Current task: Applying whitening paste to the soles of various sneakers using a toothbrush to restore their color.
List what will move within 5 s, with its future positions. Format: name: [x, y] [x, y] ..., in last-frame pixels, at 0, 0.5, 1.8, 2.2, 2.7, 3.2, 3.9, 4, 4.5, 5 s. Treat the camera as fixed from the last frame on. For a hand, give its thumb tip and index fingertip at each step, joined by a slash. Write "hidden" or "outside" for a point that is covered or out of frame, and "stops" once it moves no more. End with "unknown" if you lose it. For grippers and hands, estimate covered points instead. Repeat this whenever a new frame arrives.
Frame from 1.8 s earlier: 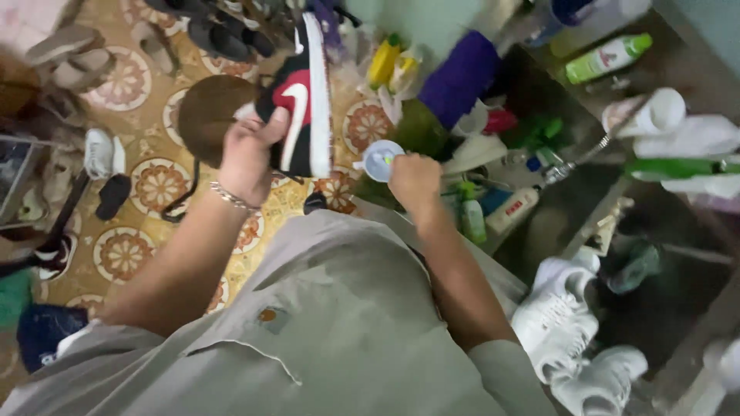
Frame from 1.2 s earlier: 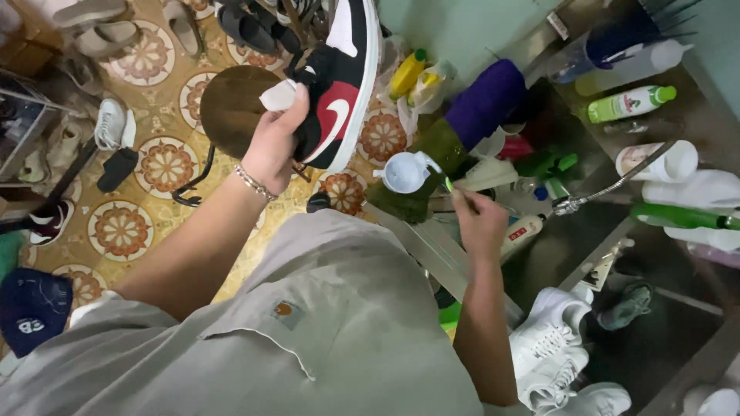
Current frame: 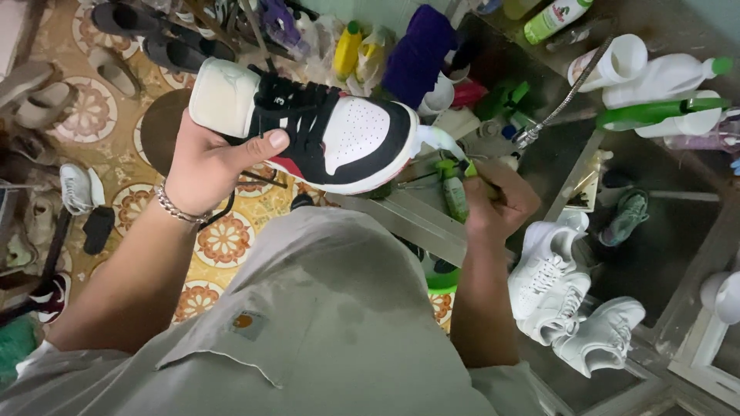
black, red and white sneaker: [310, 133] [304, 137] [240, 95] [227, 120] [260, 103] [326, 119] [334, 137] [327, 130] [352, 95] [417, 3]
green toothbrush: [466, 166] [459, 190] [382, 152] [358, 153] [429, 161] [446, 193] [441, 192] [442, 205] [505, 188] [518, 212]
left hand: [268, 128]/[263, 103] [265, 144]/[262, 118] [204, 120]/[191, 98] [177, 131]/[188, 133] [222, 119]/[182, 99] [288, 125]/[255, 131] [302, 146]/[259, 153] [291, 138]/[249, 145] [317, 69]/[297, 57] outside
right hand: [470, 172]/[477, 162] [457, 190]/[466, 184] [382, 156]/[387, 147] [373, 160]/[373, 167] [441, 172]/[440, 177] [455, 197]/[451, 186] [447, 198]/[447, 189] [449, 207]/[447, 200] [501, 191]/[488, 207] [516, 228]/[504, 231]

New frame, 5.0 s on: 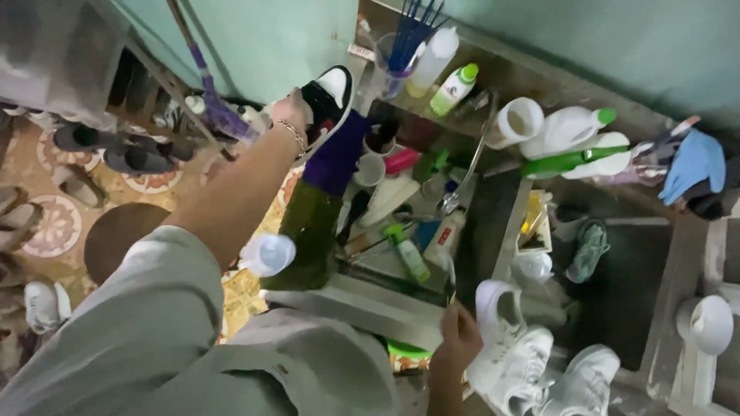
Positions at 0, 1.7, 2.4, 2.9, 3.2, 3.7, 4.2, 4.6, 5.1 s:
black, red and white sneaker: outside outside outside outside outside outside [32, 395] outside outside
green toothbrush: [452, 289] [173, 226] outside [53, 321] [75, 306] [61, 295] [67, 301] [109, 287] [92, 298]
white lace-up sneaker: [40, 306] [40, 306] [40, 306] [40, 306] [40, 306] [40, 298] [38, 304] [107, 263] [104, 265]
left hand: [294, 89]/[304, 105] outside outside outside outside [18, 399]/[41, 401] [13, 412]/[28, 392] outside outside
right hand: [451, 307]/[443, 310] [170, 243]/[189, 260] outside [29, 334]/[43, 337] [50, 326]/[85, 310] [51, 316]/[65, 301] [45, 317]/[60, 301] [88, 294]/[99, 288] [69, 302]/[80, 311]

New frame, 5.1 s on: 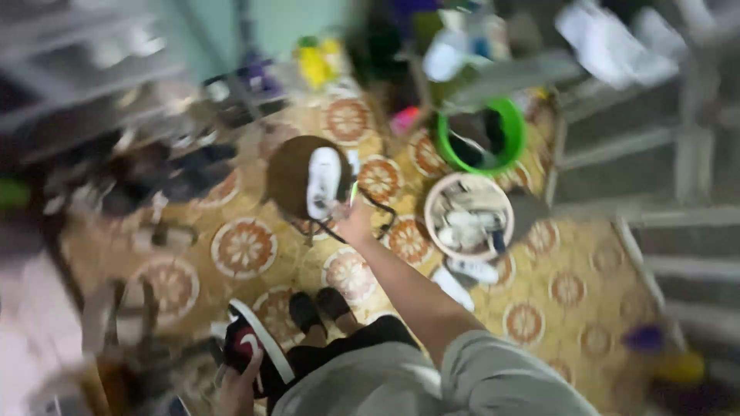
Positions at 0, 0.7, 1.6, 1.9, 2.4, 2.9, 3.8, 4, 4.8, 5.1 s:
black, red and white sneaker: [254, 349] [431, 207] [419, 114] [400, 98] [409, 84] outside outside outside outside outside
green toothbrush: [353, 187] [588, 248] [554, 39] [467, 36] [468, 29] outside outside outside outside outside
white lace-up sneaker: [323, 183] [337, 166] stops
left hand: [257, 378]/[267, 336] [440, 211]/[422, 202] [425, 108]/[413, 111] [406, 103]/[402, 103] [417, 88]/[424, 95] [440, 1]/[456, 12] outside outside outside outside
right hand: [338, 202]/[349, 206] [584, 249]/[574, 260] [559, 49]/[559, 44] [479, 40]/[477, 47] [477, 35]/[488, 35] outside outside outside outside outside

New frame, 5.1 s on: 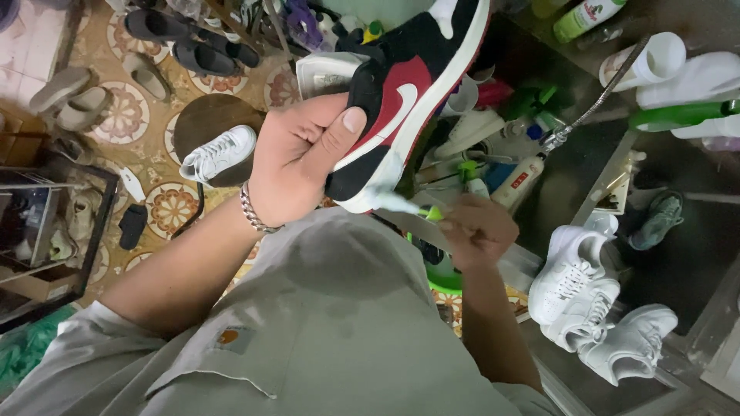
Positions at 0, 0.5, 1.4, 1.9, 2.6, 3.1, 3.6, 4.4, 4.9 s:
black, red and white sneaker: [402, 106] [401, 124] [390, 134] [371, 122] [268, 109] [326, 122] [373, 139] [357, 127] [346, 128]
green toothbrush: [432, 214] [462, 180] [461, 189] [485, 152] [382, 162] [449, 163] [490, 154] [474, 156] [454, 165]
left hand: [348, 112]/[362, 151] [342, 132]/[357, 167] [332, 140]/[351, 169] [318, 123]/[331, 153] [277, 134]/[274, 151] [300, 126]/[287, 136] [333, 144]/[311, 151] [310, 142]/[275, 150] [295, 146]/[259, 154]
right hand: [445, 210]/[445, 210] [468, 192]/[470, 190] [468, 192]/[473, 189] [489, 169]/[491, 161] [393, 167]/[395, 176] [458, 171]/[458, 164] [494, 168]/[496, 160] [476, 164]/[478, 164] [471, 169]/[473, 167]

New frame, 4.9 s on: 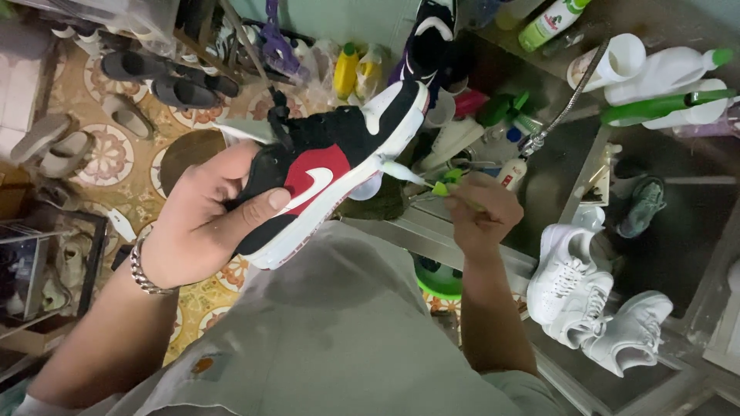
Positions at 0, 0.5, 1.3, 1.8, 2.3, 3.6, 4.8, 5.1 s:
black, red and white sneaker: [330, 171] [325, 184] [313, 188] [234, 173] [258, 190] [313, 190] [308, 197] [304, 199]
green toothbrush: [438, 187] [473, 159] [462, 152] [365, 185] [412, 177] [430, 219] [413, 221] [401, 236]
left hand: [282, 195]/[249, 205] [276, 210]/[238, 222] [272, 200]/[269, 199] [263, 213]/[240, 142] [267, 198]/[239, 153] [314, 221]/[296, 193] [305, 187]/[279, 163] [304, 187]/[277, 166]
right hand: [455, 190]/[456, 188] [479, 171]/[474, 172] [466, 170]/[465, 162] [375, 191]/[383, 202] [422, 186]/[422, 178] [440, 230]/[439, 222] [431, 218]/[428, 224] [423, 230]/[421, 239]

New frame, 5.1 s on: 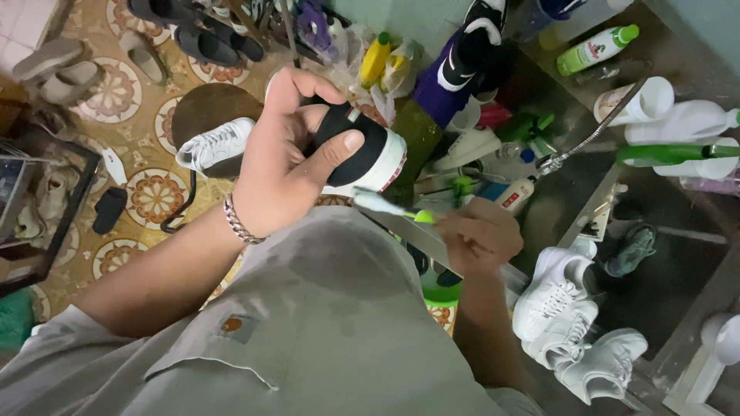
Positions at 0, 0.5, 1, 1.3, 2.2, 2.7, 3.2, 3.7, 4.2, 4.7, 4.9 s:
black, red and white sneaker: [353, 148] [318, 114] [258, 81] [259, 78] [328, 155] [321, 158] [311, 157] [310, 156] [309, 156] [307, 89] [285, 65]
green toothbrush: [422, 216] [429, 164] [384, 175] [413, 172] [454, 166] [437, 180] [452, 157] [417, 186] [446, 154] [437, 147] [399, 170]
left hand: [357, 135]/[334, 108] [327, 149]/[331, 123] [264, 134]/[274, 84] [275, 107]/[281, 72] [385, 49]/[394, 44] [380, 50]/[392, 48] [367, 55]/[386, 54] [360, 51]/[381, 55] [360, 48]/[371, 53] [320, 86]/[324, 15] [261, 116]/[281, 18]
right hand: [445, 215]/[442, 223] [438, 174]/[441, 168] [391, 177]/[398, 188] [420, 174]/[422, 174] [457, 178]/[460, 169] [449, 185]/[454, 179] [456, 175]/[460, 166] [434, 194]/[436, 185] [451, 173]/[454, 166] [437, 163]/[441, 154] [406, 171]/[413, 182]

